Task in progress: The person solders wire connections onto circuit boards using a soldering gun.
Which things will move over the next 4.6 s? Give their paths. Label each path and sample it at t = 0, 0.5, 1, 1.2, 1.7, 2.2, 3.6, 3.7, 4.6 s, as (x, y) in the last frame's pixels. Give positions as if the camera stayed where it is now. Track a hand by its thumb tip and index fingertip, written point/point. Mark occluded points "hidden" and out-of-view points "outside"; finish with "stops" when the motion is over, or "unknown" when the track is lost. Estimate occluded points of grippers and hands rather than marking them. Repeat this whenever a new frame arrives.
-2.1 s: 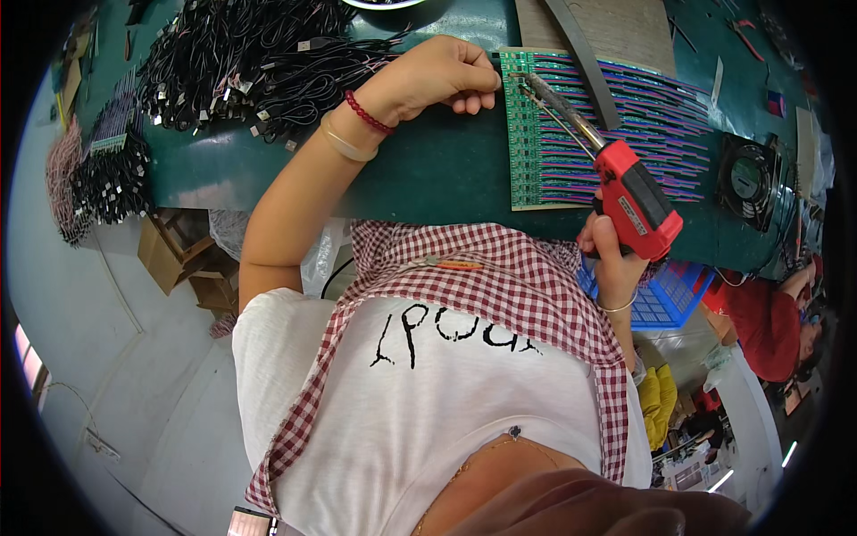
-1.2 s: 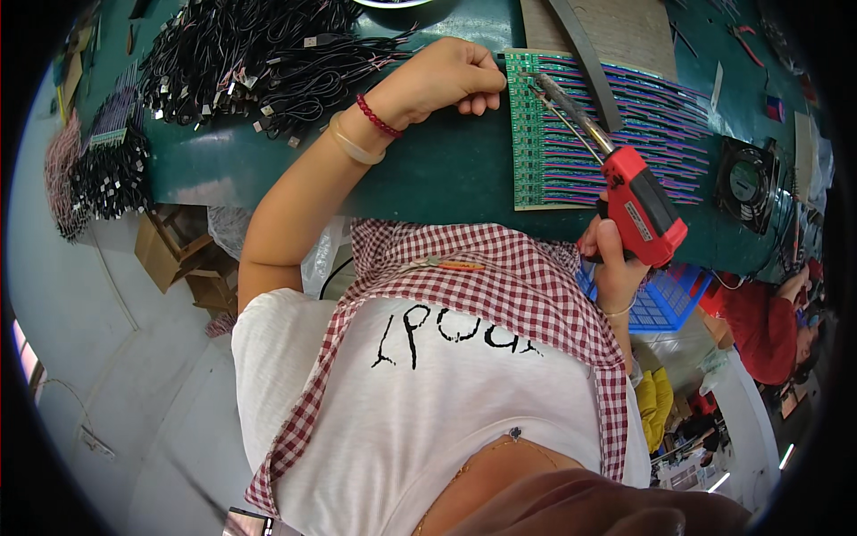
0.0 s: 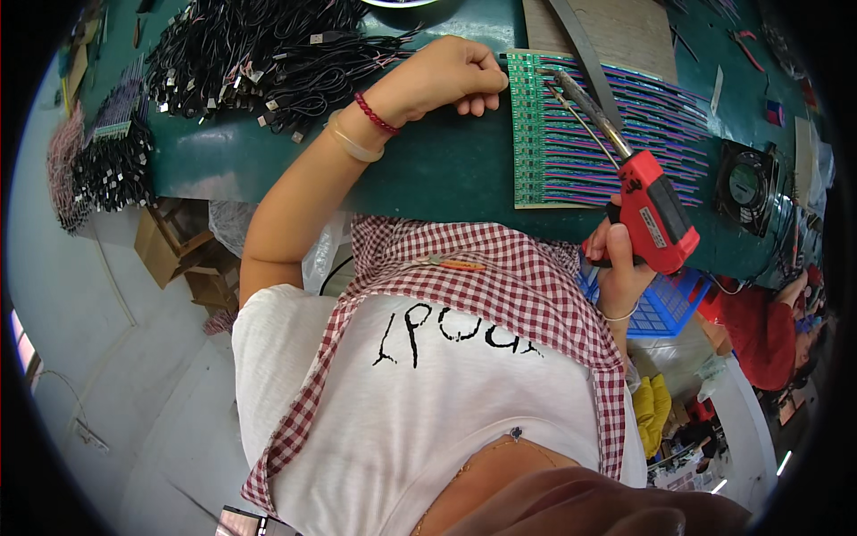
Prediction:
red soldering gun: (645, 190) (676, 199) (692, 198) (694, 192) (683, 194) (634, 148) (628, 193) (626, 191) (621, 197)
left hand: (507, 81)/(495, 90) outside (471, 101)/(468, 95) (480, 159)/(483, 149) (475, 140)/(477, 131) (560, 215)/(552, 206) (507, 90)/(495, 100) stops
right hand: (611, 223)/(619, 195) (643, 228)/(644, 196) (658, 224)/(659, 196) (660, 220)/(660, 191) (650, 223)/(650, 193) (564, 212)/(587, 174) (602, 227)/(607, 197) (598, 225)/(602, 198) (594, 231)/(598, 210)

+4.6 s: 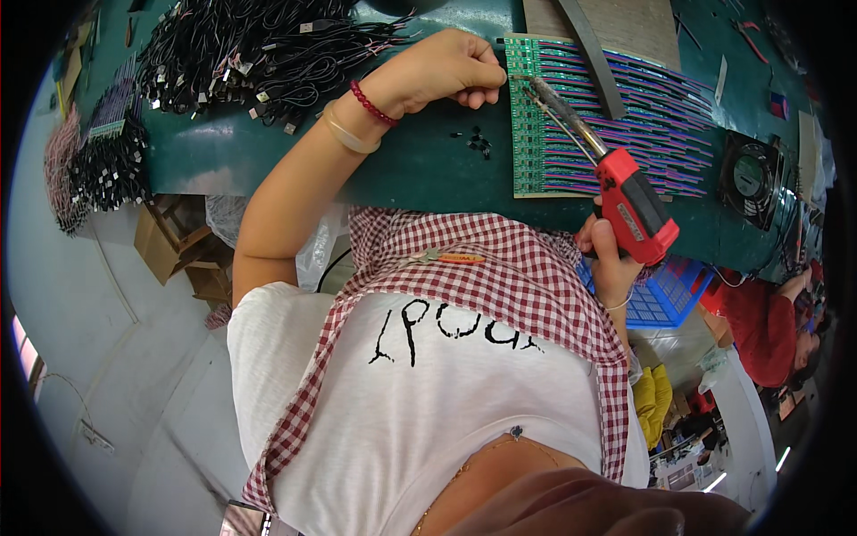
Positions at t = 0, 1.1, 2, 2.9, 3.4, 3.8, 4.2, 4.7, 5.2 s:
red soldering gun: (624, 186) (639, 188) (655, 189) (632, 194) stops
left hand: (505, 78)/(491, 83) (504, 79)/(493, 85) (491, 90)/(485, 80) (504, 84)/(492, 62) stops
right hand: (596, 220)/(599, 199) (607, 221)/(611, 191) (622, 225)/(623, 189) (603, 227)/(605, 196) (598, 226)/(600, 197) (592, 229)/(590, 221) (595, 229)/(599, 200) (591, 231)/(594, 209) (599, 231)/(605, 201)

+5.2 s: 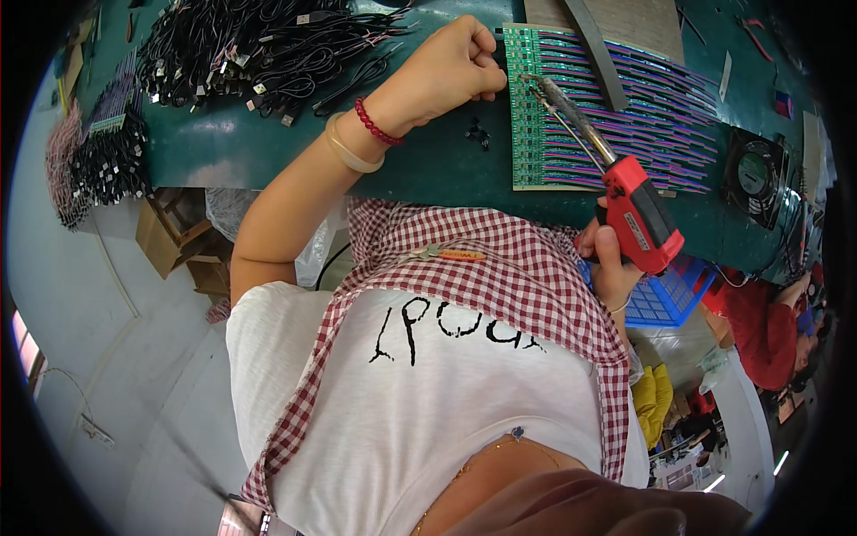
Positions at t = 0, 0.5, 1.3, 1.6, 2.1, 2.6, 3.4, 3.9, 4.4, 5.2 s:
red soldering gun: (629, 193) (634, 192) (663, 195) (658, 194) (652, 193) (626, 198) (629, 206) (627, 202) (626, 198) (658, 209)
left hand: (507, 77)/(492, 56) (506, 79)/(491, 57) (480, 114)/(489, 102) (476, 97)/(487, 94) (496, 90)/(487, 79) (507, 93)/(496, 72) (509, 94)/(494, 73) (509, 94)/(494, 74) (509, 91)/(493, 74) (478, 109)/(474, 89)
right hand: (600, 226)/(607, 196) (600, 225)/(607, 194) (627, 226)/(630, 191) unknown

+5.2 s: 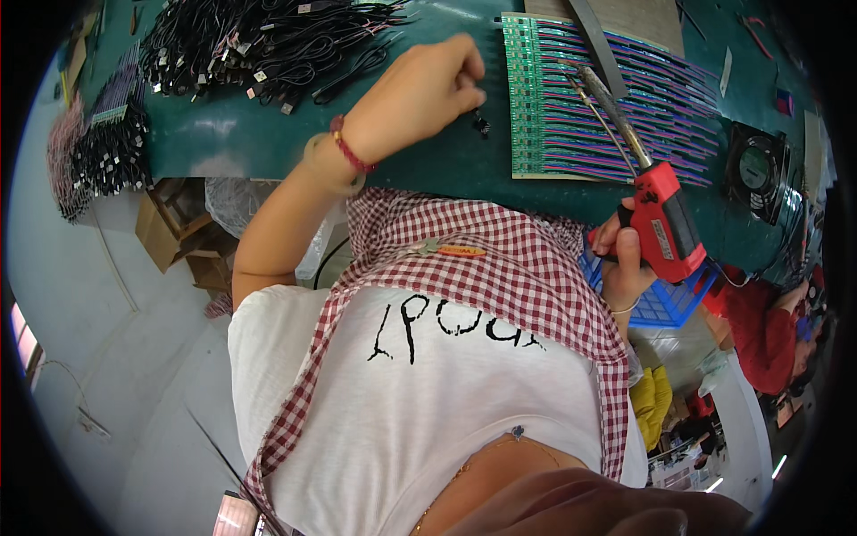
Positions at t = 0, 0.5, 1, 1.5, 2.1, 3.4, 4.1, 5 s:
red soldering gun: (659, 201) (660, 199) (641, 204) (629, 201) (622, 203) (632, 209) (650, 209) (666, 201)
left hand: (478, 99)/(473, 79) (472, 89)/(464, 82) (506, 89)/(491, 67) stops
right hand: (622, 226)/(629, 196) (625, 227)/(630, 194) (606, 234)/(612, 203) (598, 234)/(605, 204) (590, 235)/(595, 212) (599, 240)/(605, 214) (617, 238)/(621, 206) (636, 234)/(630, 198)

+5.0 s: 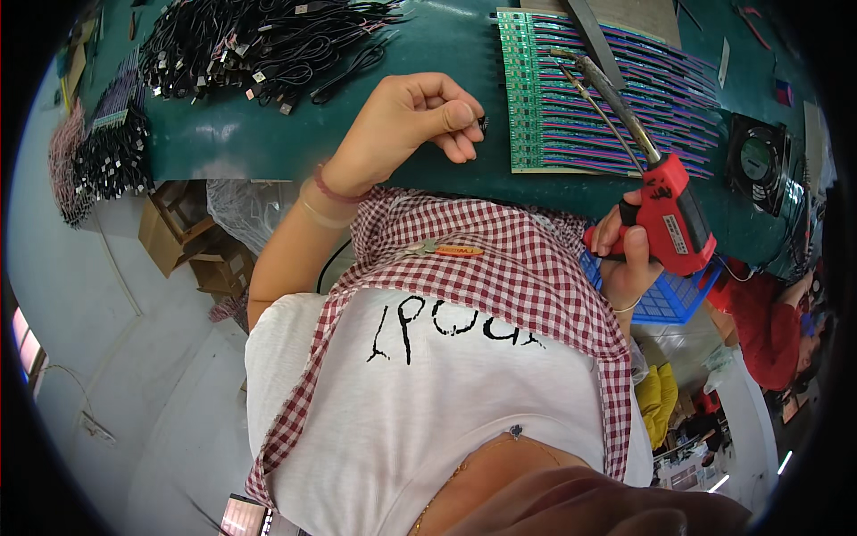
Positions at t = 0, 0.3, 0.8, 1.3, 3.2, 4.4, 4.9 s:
red soldering gun: (667, 193) (647, 154) (606, 131) (634, 208) (644, 217) (771, 261) (781, 311)
left hand: (472, 106)/(479, 113) (549, 161)/(542, 165) (525, 165)/(520, 159) (503, 100)/(495, 106) (503, 101)/(495, 107) (488, 105)/(481, 107) (493, 132)/(490, 120)
right hand: (638, 226)/(631, 190) (572, 202)/(602, 155) (554, 190)/(573, 147) (601, 239)/(609, 208) (605, 246)/(613, 212) (759, 276)/(760, 272) (778, 289)/(775, 280)

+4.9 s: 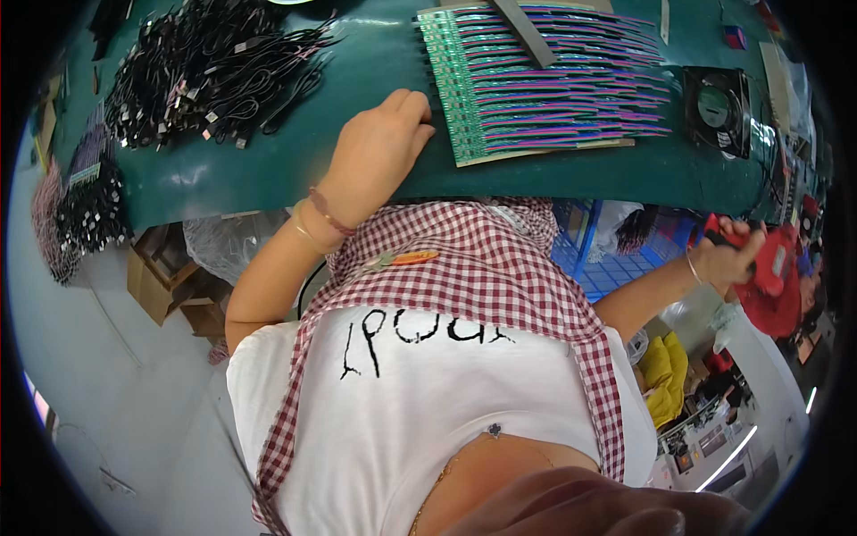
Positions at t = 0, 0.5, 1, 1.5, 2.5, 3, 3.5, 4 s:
red soldering gun: (769, 255) (687, 156) (526, 96) (534, 114) (584, 193) (581, 197) (582, 194) (593, 200)
left hand: (428, 130)/(422, 119) (427, 115)/(430, 128) (466, 150)/(467, 168) (471, 188)/(469, 198) (440, 114)/(434, 123) stops
right hand: (761, 233)/(757, 224) (630, 185)/(639, 148) (478, 168)/(497, 139) (486, 185)/(493, 170) (556, 230)/(564, 201) (547, 238)/(552, 220) (551, 235)/(557, 215) (560, 237)/(568, 204)

